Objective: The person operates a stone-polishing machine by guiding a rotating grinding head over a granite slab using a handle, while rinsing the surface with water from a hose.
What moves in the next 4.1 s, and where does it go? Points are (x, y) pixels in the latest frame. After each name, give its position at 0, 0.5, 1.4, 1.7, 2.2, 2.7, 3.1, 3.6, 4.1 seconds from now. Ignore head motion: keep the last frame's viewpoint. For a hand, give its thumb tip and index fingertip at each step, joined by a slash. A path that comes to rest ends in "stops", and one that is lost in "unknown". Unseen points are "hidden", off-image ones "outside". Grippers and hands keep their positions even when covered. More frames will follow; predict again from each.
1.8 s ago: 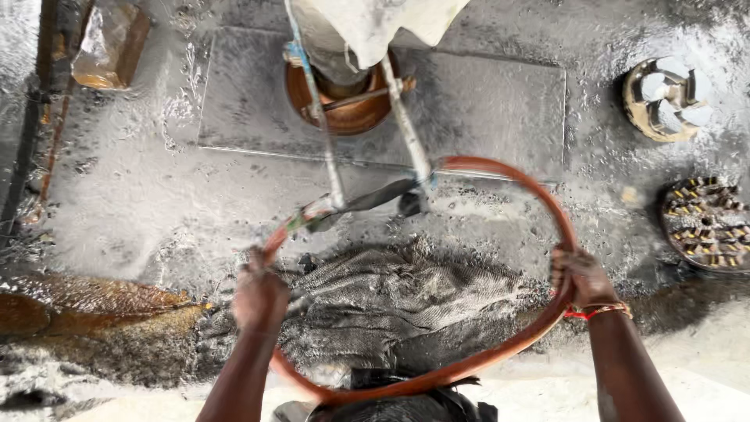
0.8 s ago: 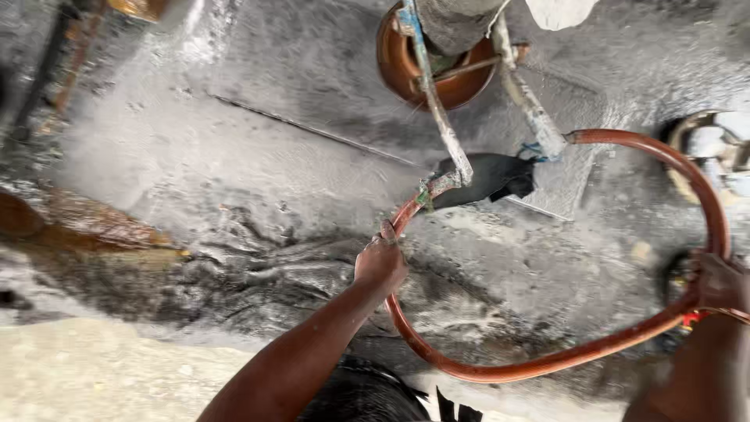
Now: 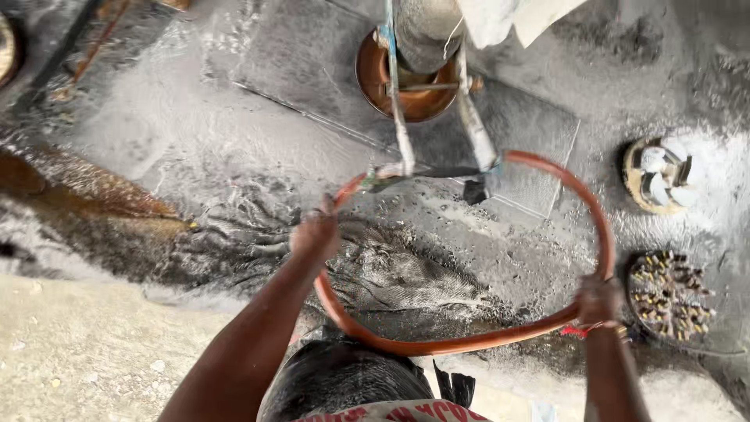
stone-polishing machine with orange loop handle: (445, 171) (362, 205) (434, 233) (473, 219) (531, 204) (551, 192) (549, 184) (511, 199) (431, 192)
large copper-brown grinding disc: (408, 75) (352, 117) (409, 145) (434, 134) (485, 121) (498, 108) (493, 106) (485, 117) (443, 99)
left hand: (327, 221)/(324, 192) (227, 285)/(233, 268) (357, 357)/(351, 355) (410, 347)/(410, 342) (469, 332)/(476, 326) (493, 320)/(506, 314) (487, 322)/(482, 306) (454, 325)/(429, 315) (375, 344)/(367, 343)
right hand: (592, 277)/(593, 278) (484, 314)/(495, 313) (565, 338)/(572, 339) (598, 338)/(602, 340) (631, 317)/(629, 319) (660, 285)/(668, 289) (647, 279)/(650, 280) (583, 295)/(580, 303) (603, 331)/(597, 326)

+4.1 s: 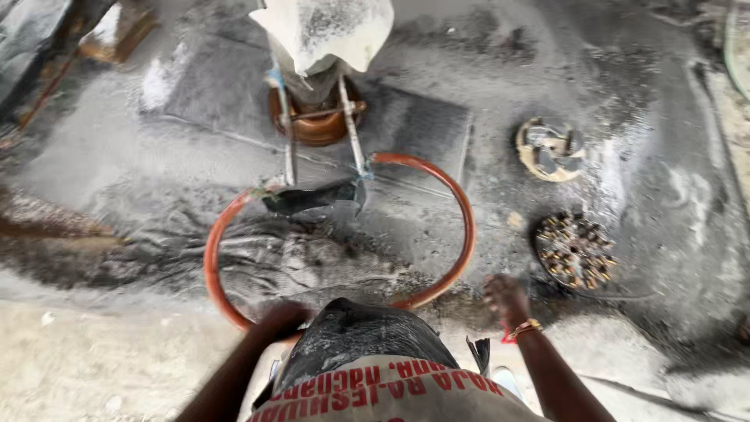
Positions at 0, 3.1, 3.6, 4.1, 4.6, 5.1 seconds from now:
stone-polishing machine with orange loop handle: (328, 190) (233, 184) (199, 157) (148, 171) (136, 180) (135, 182)
large copper-brown grinding disc: (316, 110) (233, 136) (232, 116) (231, 115) (221, 118) (221, 118)
smaller dark brown studded grinding disc: (575, 250) (571, 258) (556, 251) (491, 192) (323, 134) (313, 131)
left hand: (294, 334)/(288, 336) (263, 225)/(227, 232) (255, 256)/(226, 270) (254, 241)/(236, 247) (258, 245)/(244, 256) (255, 237)/(246, 242)
right hand: (493, 282)/(490, 279) (600, 237)/(601, 261) (559, 280)/(566, 262) (495, 203)/(483, 190) (343, 168)/(322, 163) (365, 234)/(367, 238)

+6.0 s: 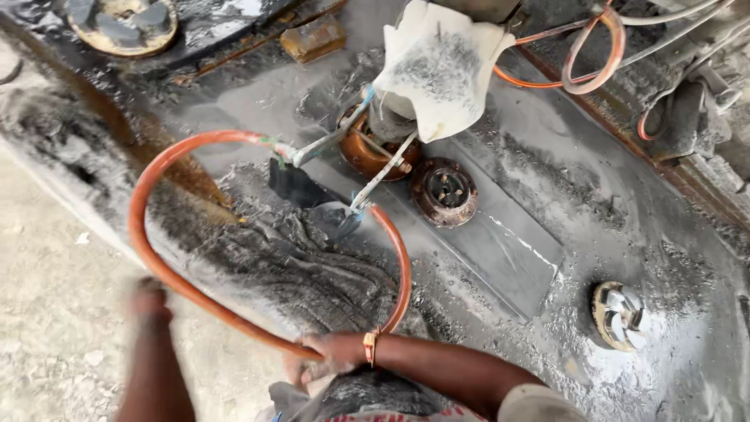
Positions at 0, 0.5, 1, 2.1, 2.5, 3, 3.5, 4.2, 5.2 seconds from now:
stone-polishing machine with orange loop handle: (322, 190) (398, 208) (478, 266) (489, 295) (494, 295) (502, 293) (520, 292) (509, 290) (491, 266)
smaller dark brown studded grinding disc: (444, 191) (444, 191) (444, 191) (444, 191) (444, 191) (461, 191) (469, 188) (463, 187) (454, 177)
left hand: (131, 259)/(144, 252) (425, 309)/(431, 314) (450, 354)/(452, 354) outside outside outside (478, 418)/(450, 411) (457, 412)/(433, 403) (408, 338)/(415, 347)
right hand: (308, 382)/(301, 341) (447, 391)/(464, 375) outside (559, 170)/(597, 136) (554, 181)/(591, 163) (556, 248)/(573, 226) outside outside (386, 412)/(402, 415)

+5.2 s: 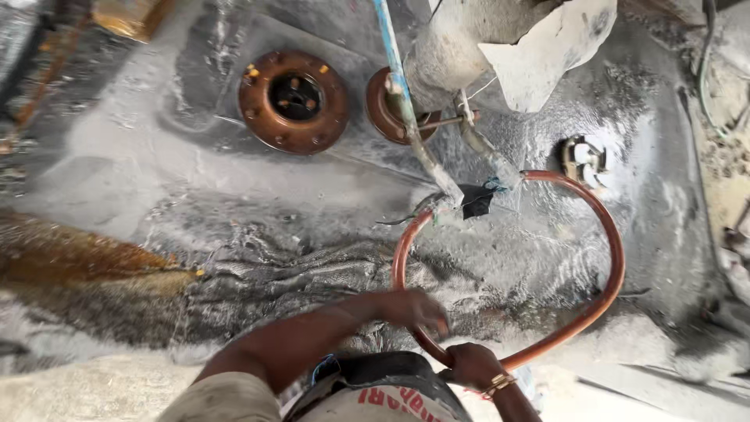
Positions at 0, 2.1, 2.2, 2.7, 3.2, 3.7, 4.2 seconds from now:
stone-polishing machine with orange loop handle: (480, 197) hidden hidden (491, 180) (481, 177) (461, 200) (461, 229)
large copper-brown grinding disc: (293, 101) (274, 152) (271, 148) (235, 196) (205, 252) (216, 261) (216, 261)
smaller dark brown studded grinding disc: (402, 107) hidden hidden (389, 73) (401, 101) (427, 130) (444, 162)
left hand: (438, 320)/(446, 318) (320, 98)/(309, 97) (314, 96)/(304, 96) (229, 180)/(224, 183) (249, 271)/(252, 262) (431, 343)/(406, 340) (421, 368)/(391, 374)

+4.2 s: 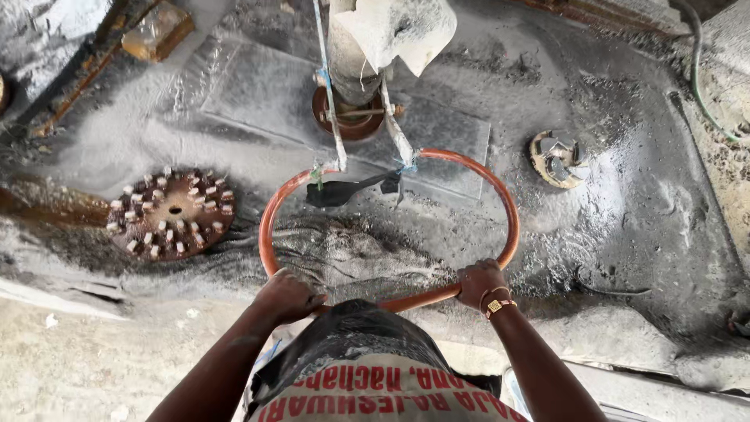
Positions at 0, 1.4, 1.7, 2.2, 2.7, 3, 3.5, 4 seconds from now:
stone-polishing machine with orange loop handle: (375, 176) (420, 198) (434, 202) (428, 194) (400, 182) (362, 177) (282, 172) (271, 179)
smaller dark brown studded grinding disc: (348, 110) (373, 131) (382, 137) (379, 128) (352, 122) (319, 116) (257, 100) (272, 103)
left hand: (328, 299)/(305, 309) (363, 334)/(363, 329) (378, 331)/(379, 326) (367, 322)/(366, 318) (333, 310)/(332, 306) (284, 302)/(283, 298) (176, 275)/(176, 278) (127, 273)/(89, 235)
right hand: (457, 292)/(466, 287) (520, 321)/(525, 317) (534, 317)/(536, 313) (532, 307)/(535, 304) (494, 304)/(499, 302) (444, 310)/(453, 308) (335, 323)/(339, 318) (357, 240)/(357, 230)

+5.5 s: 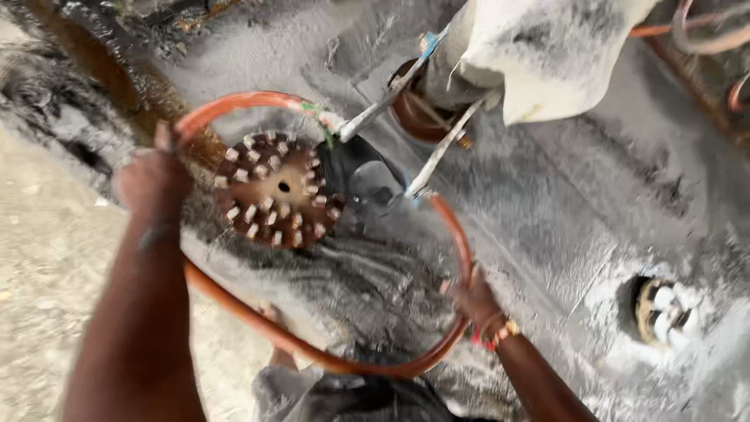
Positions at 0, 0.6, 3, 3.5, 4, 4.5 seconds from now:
stone-polishing machine with orange loop handle: (380, 162) (332, 124) (325, 113) (387, 149) (412, 158) (386, 133)
smaller dark brown studded grinding disc: (427, 102) (372, 67) (357, 53) (408, 84) (436, 87) (425, 61)
left hand: (176, 156)/(160, 122) (111, 71)/(98, 57) (125, 55)/(120, 55) (202, 128)/(194, 126) (228, 137)/(223, 138) (189, 92)/(174, 87)
right hand: (445, 284)/(463, 263) (416, 279)/(417, 271) (416, 270)/(412, 260) (490, 292)/(485, 282) (518, 292)/(506, 284) (459, 252)/(446, 245)

